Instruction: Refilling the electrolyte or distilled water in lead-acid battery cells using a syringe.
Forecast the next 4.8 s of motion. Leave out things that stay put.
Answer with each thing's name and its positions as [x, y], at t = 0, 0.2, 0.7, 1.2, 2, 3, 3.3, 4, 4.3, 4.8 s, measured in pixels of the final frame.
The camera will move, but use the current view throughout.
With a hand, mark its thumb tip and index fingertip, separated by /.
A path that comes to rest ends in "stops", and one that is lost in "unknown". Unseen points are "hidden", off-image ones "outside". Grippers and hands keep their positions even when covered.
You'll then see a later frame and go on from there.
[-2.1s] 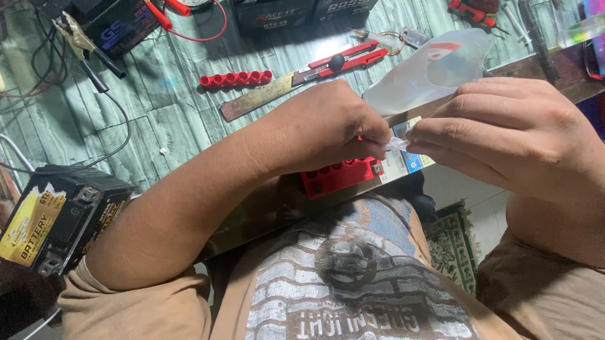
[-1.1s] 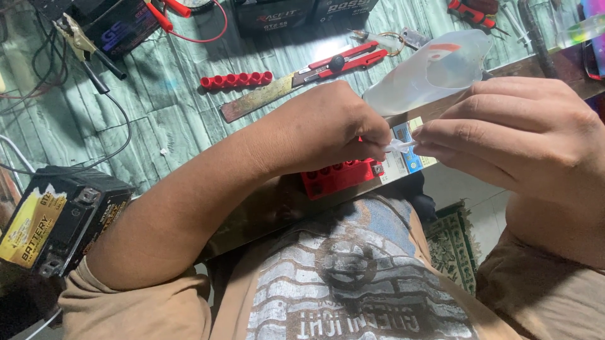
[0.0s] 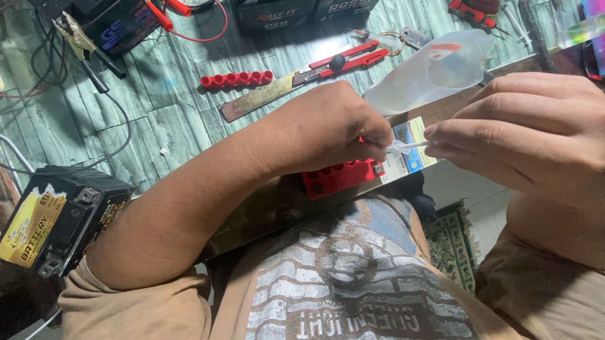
thin clear syringe with white plunger: [396, 147] [396, 147] [397, 148] [395, 147] [397, 147] [400, 146] [399, 149] [415, 151] [465, 129] [571, 93]
left hand: [379, 151]/[375, 156] [377, 151]/[371, 157] [377, 156]/[374, 154] [376, 154]/[373, 154] [374, 151]/[369, 157] [372, 155]/[374, 154] [371, 159]/[376, 153] [359, 120]/[363, 121] [358, 121]/[361, 120] [358, 114]/[359, 117]
right hand: [436, 155]/[430, 137] [438, 156]/[431, 137] [441, 156]/[434, 132] [444, 148]/[439, 123] [453, 151]/[447, 121] [461, 151]/[472, 121] [418, 181]/[470, 123] [402, 156]/[496, 138] [455, 123]/outside [591, 95]/outside

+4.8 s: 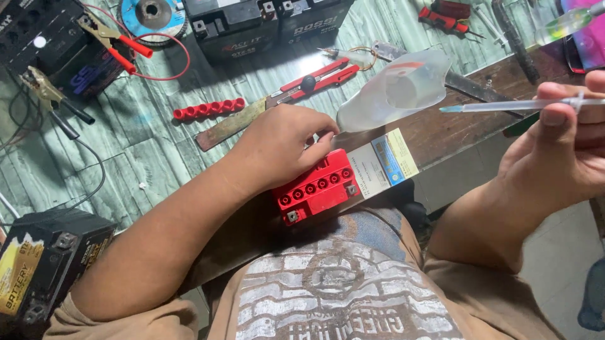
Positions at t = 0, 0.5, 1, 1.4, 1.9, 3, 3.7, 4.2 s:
thin clear syringe with white plunger: [539, 104] [541, 83] [535, 82] [532, 81] [500, 74] [504, 72] [387, 175] [360, 181]
left hand: [331, 136]/[334, 137] [332, 139]/[329, 143] [333, 140]/[327, 144] [333, 140]/[326, 145] [335, 139]/[325, 146] [335, 138]/[320, 148] [335, 131]/[339, 132] [346, 137]/[353, 134]
right hand: [558, 106]/[592, 85] [556, 78]/[587, 77] [549, 81]/[600, 75] [548, 71]/[597, 69] [512, 67]/[587, 45] [542, 69]/[572, 59] [402, 175]/[425, 167] [368, 184]/[375, 177]

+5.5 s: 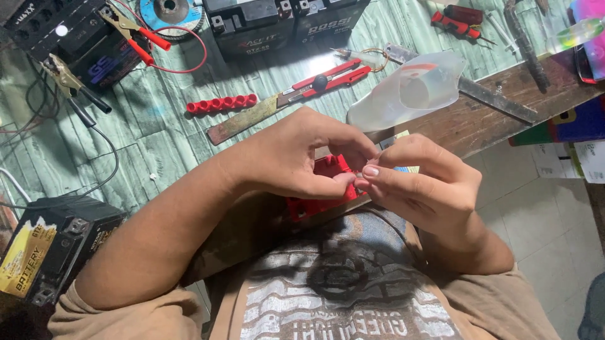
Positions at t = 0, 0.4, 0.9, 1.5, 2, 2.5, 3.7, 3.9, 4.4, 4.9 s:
thin clear syringe with white plunger: [359, 175] [364, 176] [368, 173] stops
left hand: [353, 180]/[378, 165] [363, 186]/[379, 168] [359, 178]/[363, 177] [358, 177]/[358, 179] [356, 176]/[356, 178] [356, 177]/[354, 181] [355, 176]/[360, 178] stops
right hand: [367, 184]/[369, 169] [372, 185]/[374, 172] [372, 178]/[387, 172] [374, 179]/[401, 171] [379, 180]/[409, 167] [382, 179]/[419, 166] [381, 174]/[379, 170] [383, 178]/[381, 170] [388, 175]/[386, 171] [394, 177]/[392, 170]

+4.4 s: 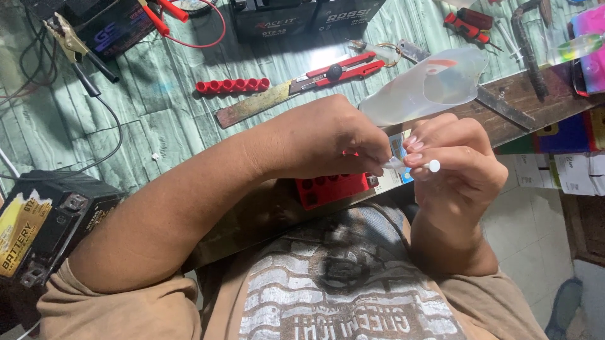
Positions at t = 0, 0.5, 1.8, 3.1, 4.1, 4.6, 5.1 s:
thin clear syringe with white plunger: [394, 164] [396, 166] [397, 166] [414, 178] [550, 91] [546, 89] [536, 91]
left hand: [375, 168]/[378, 171] [377, 170]/[381, 170] [375, 166]/[377, 172] [357, 114]/[373, 120] [356, 134]/[368, 139] stops
right hand: [415, 166]/[412, 162] [423, 168]/[419, 162] [450, 164]/[444, 163] [397, 188]/[524, 191] [566, 85]/[571, 86] [565, 83]/[569, 85] [562, 87]/[567, 88]

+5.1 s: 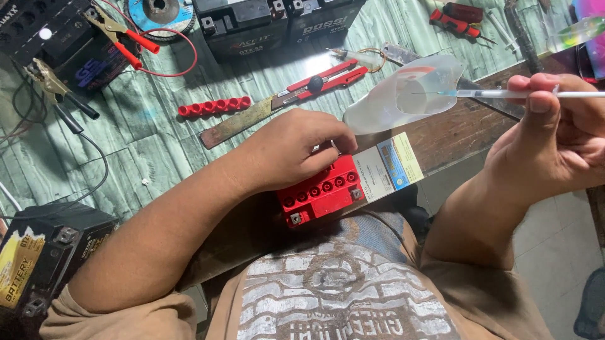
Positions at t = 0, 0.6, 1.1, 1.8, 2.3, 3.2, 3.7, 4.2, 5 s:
thin clear syringe with white plunger: [518, 94] [518, 94] [403, 194] [383, 187] [364, 188] [351, 187] [355, 186] [361, 186] [367, 184]
left hand: [337, 149]/[350, 151] [335, 148]/[350, 152] [336, 149]/[351, 151] [335, 149]/[350, 152] [337, 150]/[350, 152] [337, 150]/[350, 152] [344, 183]/[368, 181] [358, 194]/[373, 184] [357, 190]/[365, 188]
right hand: [544, 91]/[552, 90] [581, 98]/[575, 98] [428, 206]/[456, 195] [399, 198]/[420, 191] [372, 203]/[382, 189] [360, 209]/[362, 191] [369, 194]/[366, 186] [363, 190]/[368, 185] [368, 186]/[393, 180]

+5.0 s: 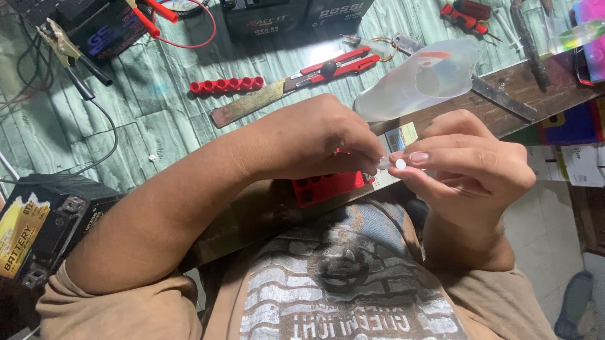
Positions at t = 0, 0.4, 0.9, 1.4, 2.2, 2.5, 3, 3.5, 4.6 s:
left hand: [373, 169]/[381, 167] [372, 169]/[380, 168] [374, 171]/[379, 169] [372, 170]/[375, 169] [370, 169]/[380, 168] [371, 170]/[381, 168] [368, 167]/[378, 167] [367, 168]/[372, 168] [366, 166]/[368, 169]
right hand: [385, 165]/[412, 158] [388, 163]/[418, 159] [392, 162]/[427, 159] [397, 163]/[432, 159] [399, 173]/[404, 147] [391, 166]/[389, 160] [392, 163]/[391, 158] [401, 163]/[401, 159] [423, 167]/[419, 159]

